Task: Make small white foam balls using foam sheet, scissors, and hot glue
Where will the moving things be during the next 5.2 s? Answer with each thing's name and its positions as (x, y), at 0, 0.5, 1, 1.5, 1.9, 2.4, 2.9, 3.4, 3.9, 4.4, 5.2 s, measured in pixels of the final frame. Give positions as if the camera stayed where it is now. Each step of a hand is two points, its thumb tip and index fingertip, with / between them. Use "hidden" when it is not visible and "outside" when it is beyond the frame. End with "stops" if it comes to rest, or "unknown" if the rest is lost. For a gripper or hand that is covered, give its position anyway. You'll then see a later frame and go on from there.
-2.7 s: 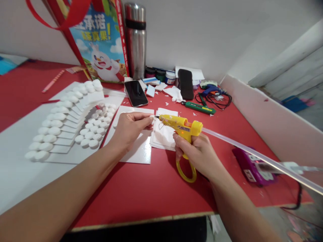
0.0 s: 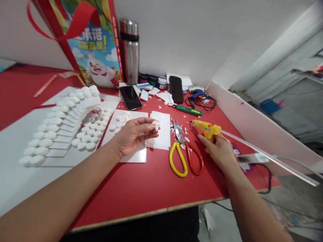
small white foam ball: (156, 125) (158, 127) (158, 126) (159, 129) (158, 131) (158, 131) (159, 132) (157, 130) (158, 129) (157, 127) (156, 126)
left hand: (157, 127)/(157, 122) (159, 129)/(159, 124) (161, 128)/(159, 124) (162, 131)/(162, 128) (161, 131)/(161, 129) (160, 131)/(160, 128) (161, 133)/(161, 129) (160, 132)/(163, 124) (162, 129)/(164, 125) (161, 124)/(158, 130) (161, 121)/(157, 132)
right hand: (198, 135)/(208, 142) (207, 152)/(212, 141) (168, 128)/(158, 120) (168, 131)/(158, 125) (168, 133)/(157, 128) (170, 133)/(156, 126) (174, 130)/(163, 118) (168, 134)/(158, 128) (168, 132)/(161, 129) (163, 132)/(166, 127) (167, 126)/(168, 132)

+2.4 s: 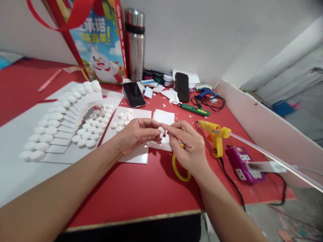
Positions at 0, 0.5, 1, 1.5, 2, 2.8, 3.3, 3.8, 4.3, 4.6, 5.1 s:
scissors with yellow and red handles: (181, 163) (181, 163) (181, 163) (181, 163) (181, 163) (181, 163) (181, 163) (181, 163) (181, 163) (181, 163) (194, 153)
left hand: (164, 132)/(163, 128) (164, 134)/(165, 130) (164, 133)/(167, 124) (165, 130)/(168, 125) (164, 124)/(161, 131) (165, 121)/(160, 132) (167, 132)/(169, 126) (163, 121)/(165, 120) (164, 128)/(163, 124) (161, 129)/(161, 122) (158, 129)/(161, 121)
right hand: (174, 135)/(160, 126) (178, 131)/(167, 118) (172, 135)/(161, 129) (172, 133)/(164, 130) (166, 132)/(170, 128) (171, 127)/(172, 133) (166, 130)/(168, 131) (170, 132)/(167, 133) (179, 130)/(176, 132) (185, 152)/(194, 146) (195, 158)/(197, 149)

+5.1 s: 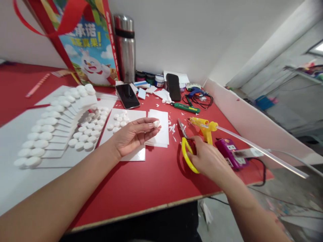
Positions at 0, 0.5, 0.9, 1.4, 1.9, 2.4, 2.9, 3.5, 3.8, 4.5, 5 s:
small white foam ball: (156, 124) (159, 125) (161, 127) (162, 128) (163, 129) (166, 132) (164, 131) (166, 130) (166, 130) stops
scissors with yellow and red handles: (187, 146) (191, 153) (178, 152) (176, 151) (178, 152) (184, 157) (192, 152) (193, 157) (185, 158) stops
left hand: (153, 127)/(156, 120) (158, 129)/(157, 122) (163, 128)/(159, 123) (165, 130)/(161, 125) (166, 132)/(160, 128) (169, 135)/(164, 131) (166, 136)/(166, 127) (167, 134)/(167, 126) (167, 133)/(166, 126) (166, 133)/(164, 128) (167, 134)/(165, 129)
right hand: (189, 152)/(190, 144) (176, 164)/(185, 142) (161, 169)/(175, 141) (163, 163)/(174, 140) (166, 159)/(174, 143) (173, 159)/(178, 150) (179, 152)/(187, 143) (175, 167)/(185, 142) (166, 169)/(179, 142) (170, 162)/(179, 143) (177, 161)/(181, 145)

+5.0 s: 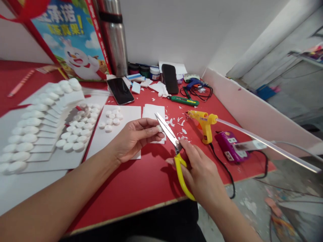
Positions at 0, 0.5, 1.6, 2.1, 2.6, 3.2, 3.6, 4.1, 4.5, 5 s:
small white foam ball: (160, 129) (160, 128) (159, 132) (162, 134) (163, 132) (161, 135) (162, 136) (161, 132) (162, 130) (158, 127)
scissors with yellow and red handles: (179, 157) (195, 152) (178, 156) (181, 158) (189, 159) (182, 159) (182, 159) (184, 139) (180, 146) (180, 146)
left hand: (161, 130)/(159, 124) (159, 132)/(164, 123) (158, 133)/(159, 130) (164, 136)/(163, 131) (163, 134)/(165, 134) (164, 136)/(165, 134) (164, 136)/(165, 135) (161, 135)/(163, 127) (164, 135)/(164, 126) (161, 128)/(161, 122)
right hand: (174, 158)/(178, 141) (181, 152)/(189, 137) (165, 158)/(175, 140) (171, 157)/(178, 143) (173, 163)/(185, 141) (168, 161)/(178, 145) (172, 159)/(179, 145) (183, 141)/(188, 135) (167, 134)/(166, 140) (168, 121)/(164, 114)

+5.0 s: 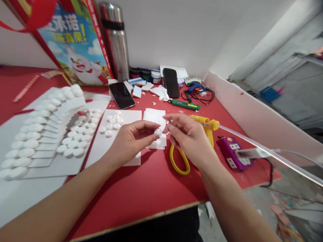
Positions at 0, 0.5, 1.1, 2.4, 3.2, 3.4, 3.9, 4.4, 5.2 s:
small white foam ball: (158, 133) (154, 129) (153, 130) (149, 127) (153, 127) (154, 128) (150, 128) (151, 130) (143, 120)
left hand: (160, 135)/(160, 128) (156, 127)/(151, 126) (158, 132)/(157, 129) (153, 129)/(150, 124) (154, 130)/(156, 126) (156, 130)/(156, 128) (154, 129)/(150, 127) (155, 132)/(156, 130) (145, 118)/(144, 119)
right hand: (168, 127)/(164, 120) (157, 128)/(155, 125) (153, 131)/(156, 130) (153, 129)/(153, 131) (153, 128)/(159, 131) (154, 128)/(159, 131) (154, 125)/(157, 130) (152, 128)/(158, 134) (162, 117)/(161, 126)

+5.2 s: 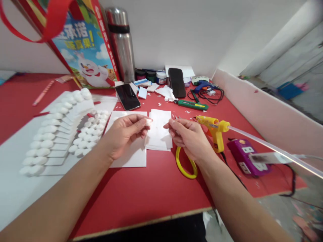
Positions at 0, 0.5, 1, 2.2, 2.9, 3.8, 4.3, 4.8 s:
small white foam ball: (148, 122) (126, 129) (122, 131) (122, 131) (122, 131) hidden hidden hidden
thin white foam sheet: (159, 130) (159, 130) (159, 130) (159, 130) (159, 130) (168, 123) (157, 98) (162, 132)
left hand: (150, 120)/(149, 121) (128, 128)/(129, 129) (124, 136)/(120, 128) (151, 134)/(156, 136) (145, 130)/(153, 127) (141, 128)/(149, 122) (153, 102)/(155, 104) (159, 127)/(163, 120)
right hand: (168, 119)/(166, 128) (167, 119)/(167, 128) (169, 120)/(167, 128) (169, 118)/(167, 127) (165, 129)/(167, 127) (176, 120)/(176, 122) (151, 120)/(149, 125) (170, 103)/(166, 112)

